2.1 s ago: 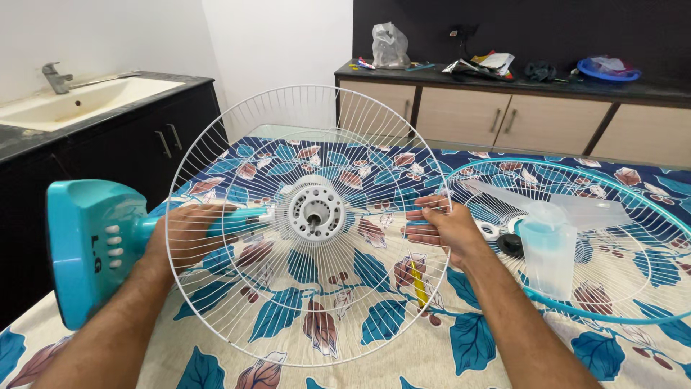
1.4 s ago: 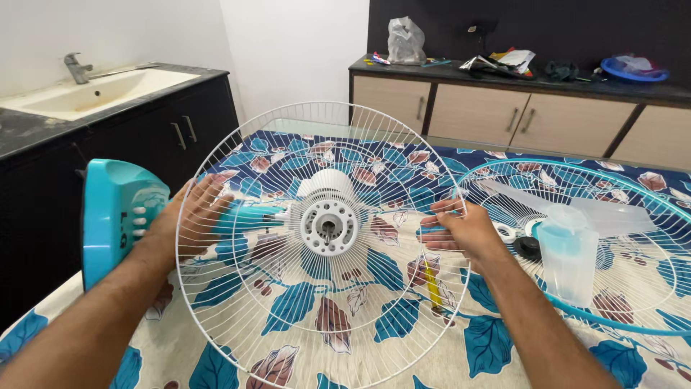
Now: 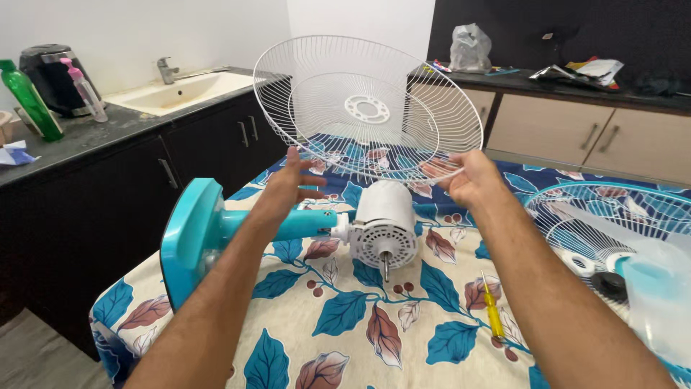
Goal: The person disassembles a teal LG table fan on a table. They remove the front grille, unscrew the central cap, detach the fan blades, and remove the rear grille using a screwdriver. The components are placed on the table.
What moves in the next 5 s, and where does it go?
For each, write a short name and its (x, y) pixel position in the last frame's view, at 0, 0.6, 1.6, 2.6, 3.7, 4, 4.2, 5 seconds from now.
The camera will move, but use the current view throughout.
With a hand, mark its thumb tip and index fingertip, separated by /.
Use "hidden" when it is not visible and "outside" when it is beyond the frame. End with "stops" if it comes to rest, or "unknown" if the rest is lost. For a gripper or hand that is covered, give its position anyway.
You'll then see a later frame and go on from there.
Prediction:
white wire rear grille: (367, 108) (379, 141) (365, 153) stops
teal fan body with white motor: (283, 225) (285, 209) (259, 221) stops
translucent fan blades: (664, 270) (664, 270) (664, 270) (640, 251) (455, 150) (399, 168) (387, 167) (376, 146)
left hand: (292, 150)/(317, 165) (359, 228)/(347, 202) (398, 224)/(412, 205) (435, 224)/(446, 214) (406, 152)/(406, 155) (341, 150)/(346, 161) (328, 156)/(334, 164) (363, 156)/(357, 159)
right hand: (452, 158)/(441, 159) (426, 150)/(424, 158) (502, 261)/(524, 255) (605, 264)/(675, 237) (479, 144)/(466, 135) (415, 165)/(406, 160) (404, 169)/(398, 159) (396, 159)/(396, 160)

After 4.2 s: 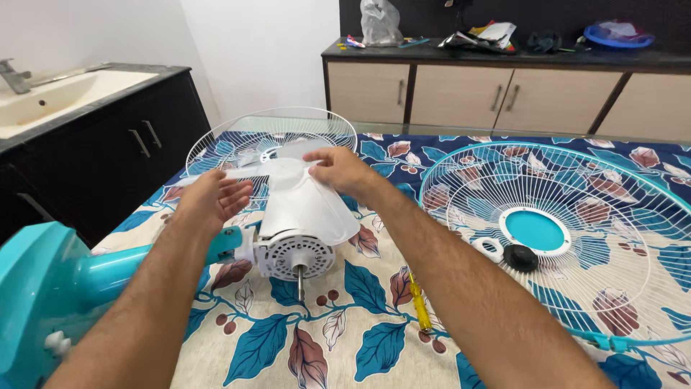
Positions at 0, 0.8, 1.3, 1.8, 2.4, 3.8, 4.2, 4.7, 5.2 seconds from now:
translucent fan blades: (289, 175) (275, 151) (263, 174) stops
teal-rimmed front grille: (545, 233) (545, 233) (545, 233) (528, 211) (424, 225) (450, 241) stops
black blade cap: (520, 257) (520, 257) (520, 257) (520, 257) (520, 257) (520, 257) (497, 238) (469, 216) (214, 373)
left hand: (219, 172)/(233, 178) (262, 165)/(259, 168) (320, 193)/(317, 188) (350, 236)/(348, 234) (321, 216)/(304, 215) (234, 264)/(235, 254) (309, 233)/(305, 220) (275, 241)/(274, 234) (221, 249)/(221, 240)
right hand: (310, 173)/(304, 162) (306, 159)/(308, 160) (403, 210)/(441, 173) (415, 208)/(419, 200) (367, 271)/(367, 262) (273, 299)/(267, 288) (500, 238)/(488, 215) (464, 213)/(464, 198) (219, 358)/(207, 340)

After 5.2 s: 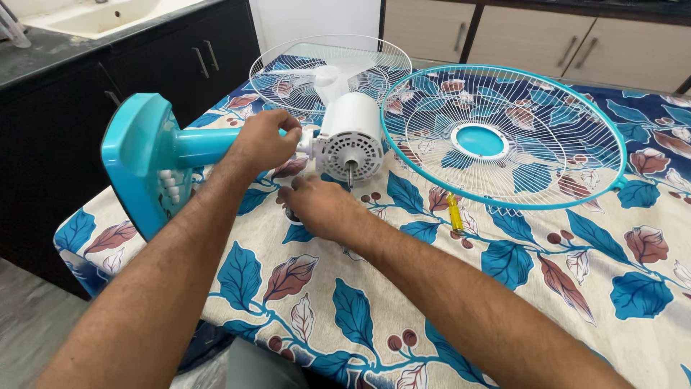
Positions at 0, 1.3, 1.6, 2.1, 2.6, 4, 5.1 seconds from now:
teal-rimmed front grille: (490, 138) (492, 144) (487, 144) (497, 156) (495, 166) (502, 164) (502, 164)
yellow screwdriver: (455, 213) (427, 201) (456, 173) (516, 117) (505, 151) (493, 150) (490, 155)
left hand: (296, 133)/(295, 129) (406, 181)/(414, 169) (404, 177)/(404, 167) (423, 185)/(411, 162) (450, 181)/(451, 166) (446, 205)/(459, 182) (517, 129)/(500, 132)
right hand: (290, 210)/(282, 196) (433, 235)/(426, 214) (471, 202)/(459, 202) (523, 124)/(520, 116) (506, 130)/(503, 136) (494, 141)/(499, 138) (484, 154)/(485, 163)

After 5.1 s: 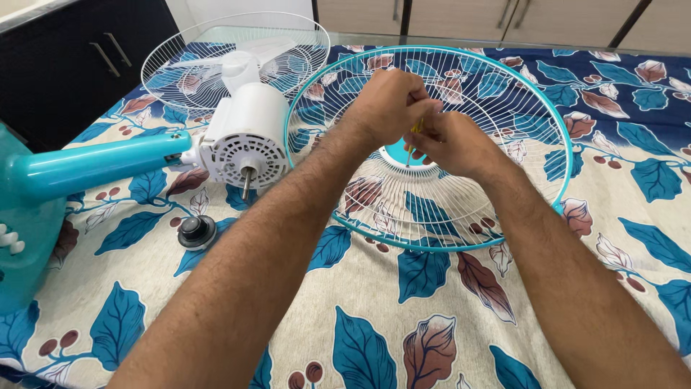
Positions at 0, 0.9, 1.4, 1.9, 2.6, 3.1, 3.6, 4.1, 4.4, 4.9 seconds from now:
teal-rimmed front grille: (419, 148) (419, 148) (419, 148) (419, 148) (419, 148) (419, 148) (423, 145) (291, 144) (197, 165) (226, 166)
yellow screwdriver: (415, 134) (420, 146) (409, 139) (421, 125) (412, 122) (393, 144) (414, 132) (316, 112) (275, 141) (259, 168)
left hand: (436, 103)/(421, 107) (463, 125)/(446, 101) (428, 109)/(412, 112) (411, 155)/(405, 139) (403, 187)/(398, 160) (406, 186)/(396, 155) (406, 183)/(406, 157) (282, 194)/(297, 141) (223, 218)/(214, 181) (234, 222)/(224, 180)
right hand: (405, 135)/(410, 144) (423, 164)/(422, 161) (413, 145)/(415, 129) (416, 126)/(423, 129) (426, 134)/(419, 120) (402, 165)/(407, 152) (421, 152)/(421, 142) (312, 147)/(316, 138) (252, 169)/(255, 154) (242, 188)/(244, 180)

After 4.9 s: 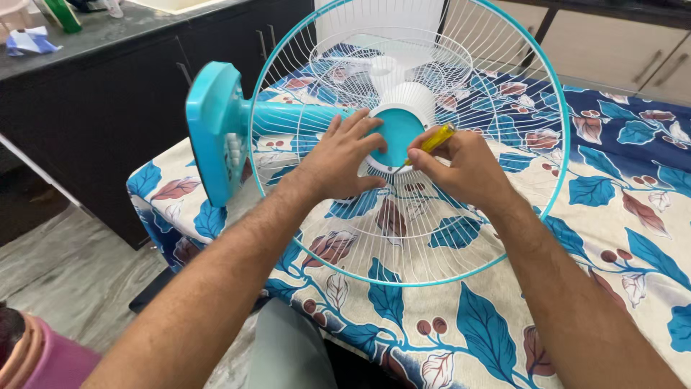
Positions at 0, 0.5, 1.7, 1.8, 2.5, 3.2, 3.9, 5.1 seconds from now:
teal-rimmed front grille: (399, 137) (399, 132) (393, 147) (393, 147) (393, 147) (393, 147) (391, 149) (384, 148)
yellow screwdriver: (429, 144) (419, 138) (390, 132) (388, 129) (381, 147) (384, 156) (375, 147) (374, 152)
left hand: (380, 186)/(382, 150) (377, 184)/(381, 151) (416, 133)/(386, 128) (405, 135)/(390, 120) (391, 147)/(383, 140) (390, 145)/(384, 140) (393, 143)/(383, 137) (383, 148)/(372, 142)
right hand: (412, 157)/(410, 152) (404, 153)/(400, 145) (385, 169)/(392, 163) (380, 167)/(383, 157) (372, 171)/(373, 168) (373, 171)/(373, 164) (367, 162)/(373, 165) (366, 174)/(369, 163)

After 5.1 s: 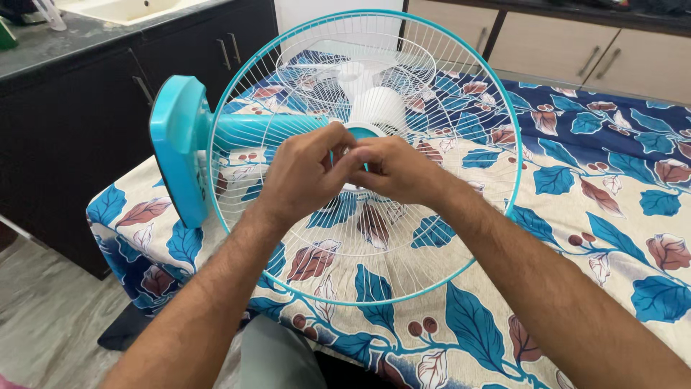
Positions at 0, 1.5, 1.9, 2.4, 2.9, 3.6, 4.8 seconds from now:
yellow screwdriver: (351, 158) (354, 151) (354, 150) (352, 144) (348, 151) (386, 126) (377, 140)
left hand: (360, 154)/(348, 149) (360, 156)/(352, 148) (364, 155)/(348, 147) (361, 154)/(350, 146) (369, 152)/(343, 151) (360, 190)/(360, 185) (368, 131)/(365, 143)
right hand: (345, 180)/(347, 169) (350, 180)/(349, 174) (348, 183)/(346, 175) (345, 176)/(345, 168) (346, 179)/(349, 172) (369, 134)/(374, 138) (380, 150)/(372, 130)

